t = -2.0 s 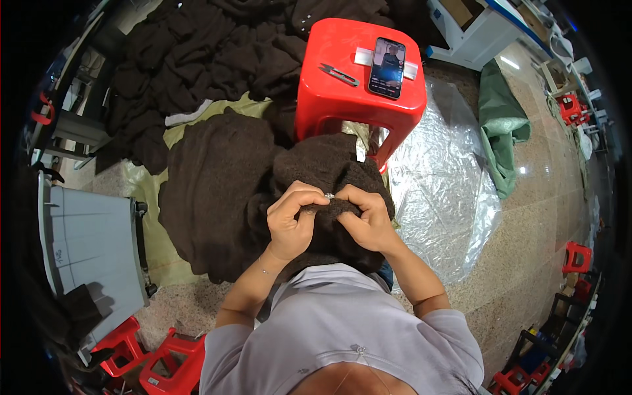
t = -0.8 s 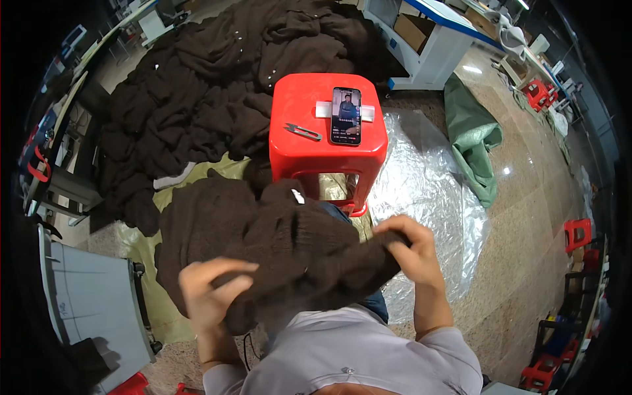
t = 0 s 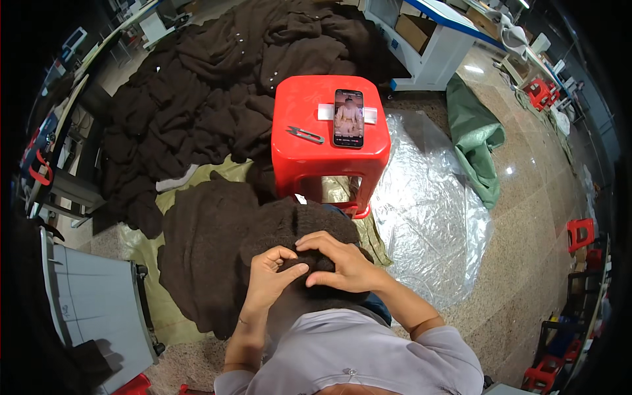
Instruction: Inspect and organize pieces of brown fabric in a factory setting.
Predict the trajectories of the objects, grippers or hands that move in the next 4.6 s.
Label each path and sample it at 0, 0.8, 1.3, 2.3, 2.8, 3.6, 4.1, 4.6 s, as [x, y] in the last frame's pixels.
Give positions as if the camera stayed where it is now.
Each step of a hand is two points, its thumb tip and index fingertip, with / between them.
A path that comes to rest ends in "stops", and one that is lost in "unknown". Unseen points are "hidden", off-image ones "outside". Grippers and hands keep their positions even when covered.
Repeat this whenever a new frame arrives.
left hand: [304, 267]/[300, 261] [298, 261]/[298, 255] [305, 266]/[301, 258] [280, 255]/[282, 248] [255, 247]/[260, 239] [299, 257]/[299, 250] [306, 270]/[303, 264] [293, 258]/[299, 253]
right hand: [309, 270]/[313, 260] [303, 267]/[309, 262] [306, 261]/[309, 257] [321, 264]/[322, 246] [371, 245]/[365, 232] [317, 270]/[311, 263] [323, 275]/[312, 260] [311, 272]/[315, 264]

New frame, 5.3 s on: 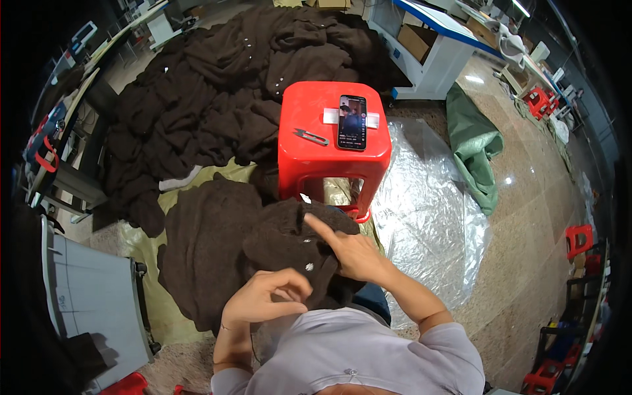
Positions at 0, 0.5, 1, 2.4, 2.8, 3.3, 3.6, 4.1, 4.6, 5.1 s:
brown knit cardigan with buttons: [299, 255] [281, 244] [237, 4] [230, 110] stops
brown knit cardigan with buttons: [203, 247] [203, 247] [203, 247] [244, 259] [282, 244] [307, 271] [300, 265] stops
left hand: [303, 303]/[303, 279] [231, 221]/[242, 199] outside [259, 267]/[235, 238] [244, 288]/[241, 274] [243, 269]/[244, 258] [256, 291]/[252, 291] [233, 309]/[232, 307] [220, 289]/[220, 294] [219, 283]/[218, 278]
right hand: [334, 267]/[317, 233] [319, 273]/[305, 233] [326, 239]/[323, 219] [302, 248]/[296, 236] [384, 216]/[371, 214] [398, 223]/[391, 222] [385, 233]/[396, 226] [365, 219]/[372, 219] [362, 218]/[368, 214] [357, 220]/[359, 212]

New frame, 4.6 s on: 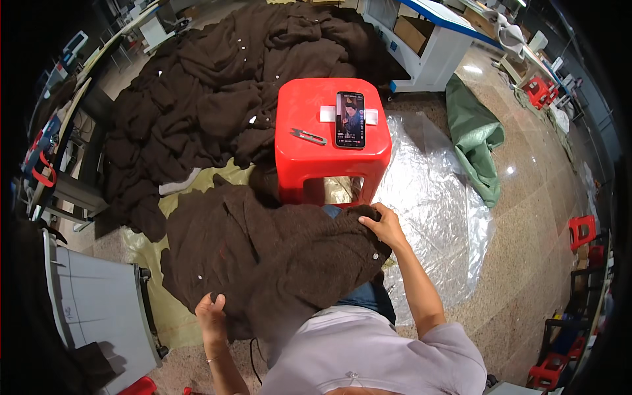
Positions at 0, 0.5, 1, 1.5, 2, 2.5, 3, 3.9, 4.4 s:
brown knit cardigan with buttons: [296, 269] [297, 268] [299, 267] [312, 251] [311, 252] [309, 252] [307, 252] [306, 251] [309, 255]
left hand: [223, 294]/[223, 299] [221, 289]/[220, 283] [228, 275]/[226, 269] [311, 267]/[312, 267] [306, 271]/[306, 265] [304, 269]/[302, 261] [303, 280]/[304, 273] [299, 272]/[302, 268] [283, 266]/[286, 260]
right hand: [363, 217]/[369, 212] [359, 219]/[360, 210] [364, 225]/[364, 217] [322, 285]/[318, 275] [323, 276]/[317, 268] [318, 274]/[314, 264] [314, 291]/[318, 281] [313, 276]/[323, 274] [335, 255]/[339, 247]

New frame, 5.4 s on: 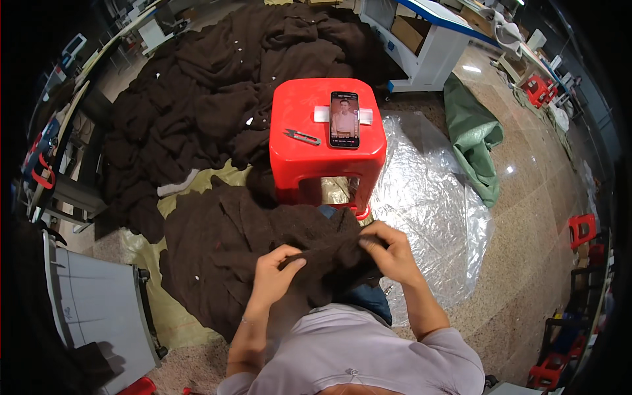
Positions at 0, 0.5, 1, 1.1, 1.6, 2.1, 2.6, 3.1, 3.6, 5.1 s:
brown knit cardigan with buttons: [306, 257] [305, 249] [303, 249] [302, 249] [302, 245] [302, 244] [305, 256] [302, 247] [301, 247] [310, 256]
left hand: [303, 261]/[303, 255] [324, 273]/[320, 266] [316, 271]/[316, 261] [316, 270]/[316, 262] [315, 264]/[313, 253] [306, 261]/[308, 253] [278, 254]/[284, 247] [307, 259]/[311, 258] [308, 265]/[305, 260] [287, 285]/[285, 276]
right hand: [362, 245]/[361, 241] [322, 275]/[325, 262] [321, 269]/[329, 267] [320, 267]/[329, 266] [316, 269]/[327, 268] [316, 272]/[319, 267] [370, 243]/[366, 229] [321, 274]/[319, 267] [321, 271]/[319, 260] [420, 226]/[418, 216]

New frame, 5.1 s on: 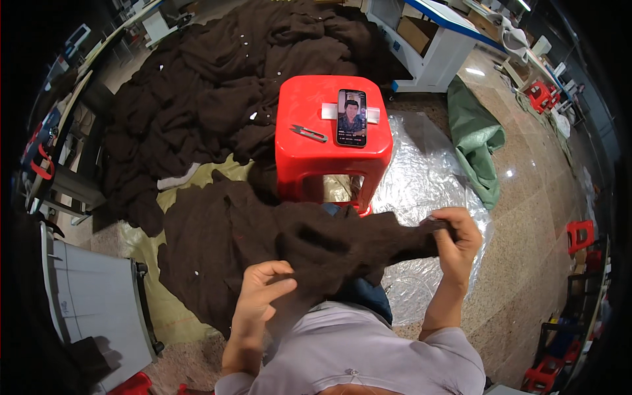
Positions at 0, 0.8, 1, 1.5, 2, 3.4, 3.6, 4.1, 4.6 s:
brown knit cardigan with buttons: [316, 253] [309, 244] [307, 243] [308, 240] [310, 255] [308, 245] stops
left hand: [292, 282]/[290, 273] [314, 270]/[312, 262] [311, 266]/[313, 259] [310, 257]/[312, 247] [269, 242]/[274, 237] [317, 271]/[315, 265] [315, 266]/[313, 260] [310, 263]/[311, 258] [309, 259]/[307, 257]
right hand: [426, 226]/[425, 216] [319, 269]/[327, 268] [317, 265]/[327, 267] [319, 266]/[329, 263] [391, 243]/[379, 223] [337, 274]/[325, 262] [329, 278]/[327, 268] [329, 276]/[328, 266] [323, 272]/[329, 263]

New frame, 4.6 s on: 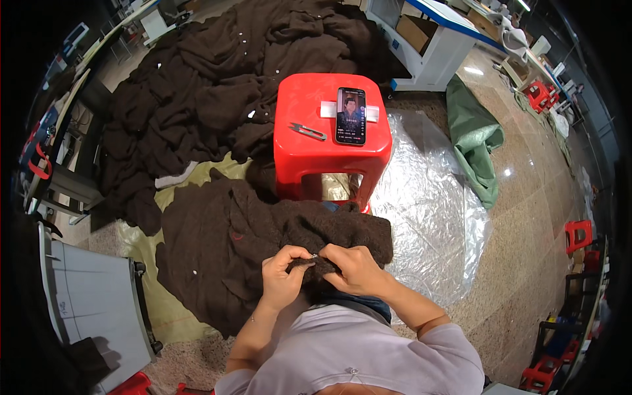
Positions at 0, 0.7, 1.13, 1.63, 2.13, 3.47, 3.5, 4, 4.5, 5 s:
left hand: [308, 259]/[306, 257] [301, 260]/[302, 250] [289, 260]/[287, 255] [309, 268]/[308, 262] [311, 266]/[309, 260] [270, 255]/[276, 245] [270, 255]/[275, 244] [311, 252]/[314, 251] [305, 251]/[311, 250] [314, 269]/[312, 264]
right hand: [322, 271]/[328, 262] [342, 258]/[340, 246] [375, 242]/[365, 222] [317, 271]/[322, 266] [317, 263]/[320, 261] [373, 239]/[369, 226] [374, 238]/[369, 225] [326, 272]/[321, 262] [326, 271]/[320, 262] [332, 275]/[321, 260]

